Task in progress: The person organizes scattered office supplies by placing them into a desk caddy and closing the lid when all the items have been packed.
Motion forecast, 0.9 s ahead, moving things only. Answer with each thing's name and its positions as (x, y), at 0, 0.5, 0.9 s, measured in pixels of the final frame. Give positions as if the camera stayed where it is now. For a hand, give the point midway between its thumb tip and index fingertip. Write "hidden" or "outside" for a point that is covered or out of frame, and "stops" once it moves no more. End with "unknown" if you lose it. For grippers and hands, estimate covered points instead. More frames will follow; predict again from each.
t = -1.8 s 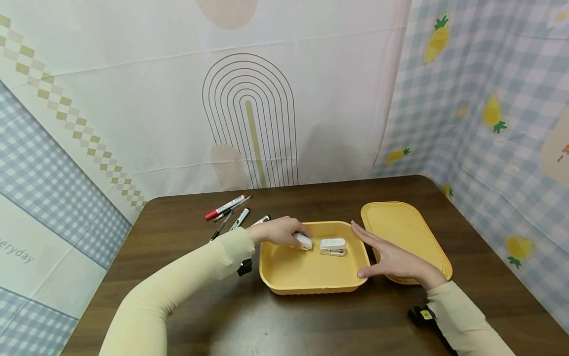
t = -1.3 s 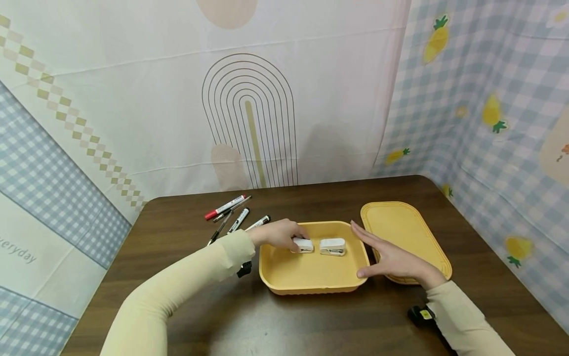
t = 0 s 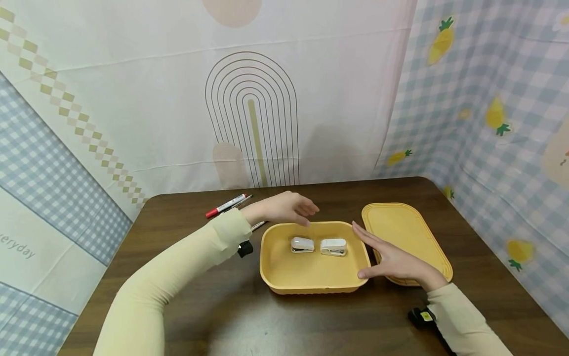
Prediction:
left hand: (316, 218) (303, 202) (280, 178)

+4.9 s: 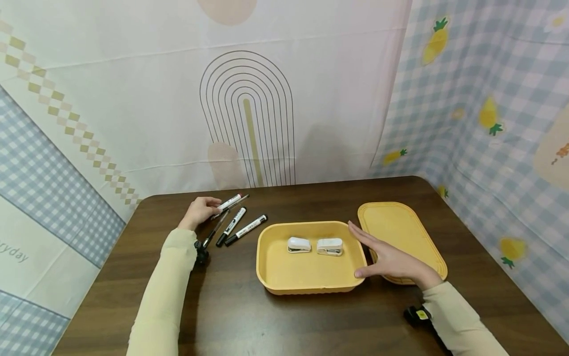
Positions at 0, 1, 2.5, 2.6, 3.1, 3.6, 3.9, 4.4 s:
white marker with red cap: (224, 206) (220, 211) (204, 181) (204, 178) (211, 173) (235, 166) (249, 162) (274, 164)
left hand: (223, 206) (224, 209) (210, 180) (209, 178) (214, 173) (238, 166) (251, 163) (275, 165)

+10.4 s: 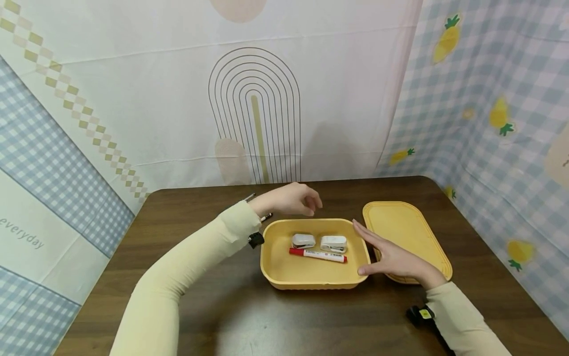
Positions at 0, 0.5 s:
left hand: (319, 212) (290, 190)

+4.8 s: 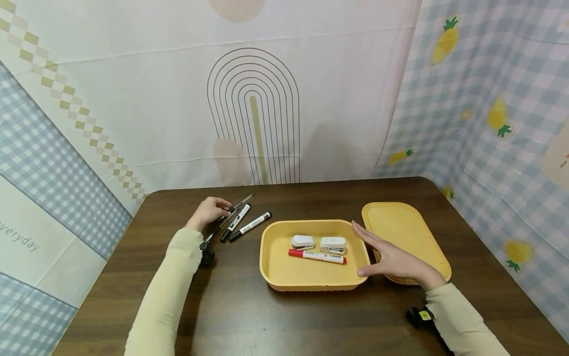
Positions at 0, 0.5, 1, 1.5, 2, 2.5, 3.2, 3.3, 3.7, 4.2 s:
clear pen with black cap: (235, 207) (236, 209) (236, 210) (235, 210) (234, 210) (230, 208) (228, 202) (228, 199) (222, 180) (227, 175)
left hand: (233, 210) (233, 211) (234, 213) (235, 215) (234, 215) (232, 210) (230, 203) (229, 199) (222, 182) (228, 176)

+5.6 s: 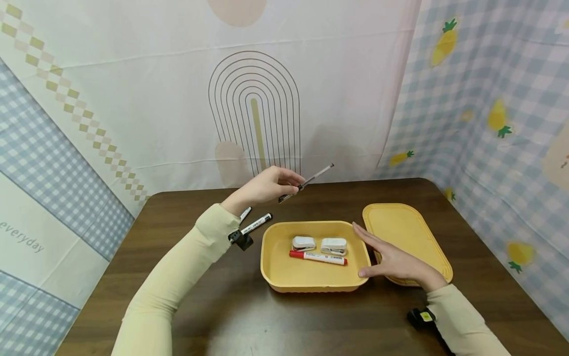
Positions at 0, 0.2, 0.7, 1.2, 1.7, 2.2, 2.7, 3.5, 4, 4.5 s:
clear pen with black cap: (306, 183) (311, 192) (321, 225) (322, 244) (320, 257) (319, 267) (315, 266) (321, 263) stops
left hand: (303, 187) (309, 195) (318, 227) (318, 246) (314, 258) (313, 268) (311, 265) (317, 261) stops

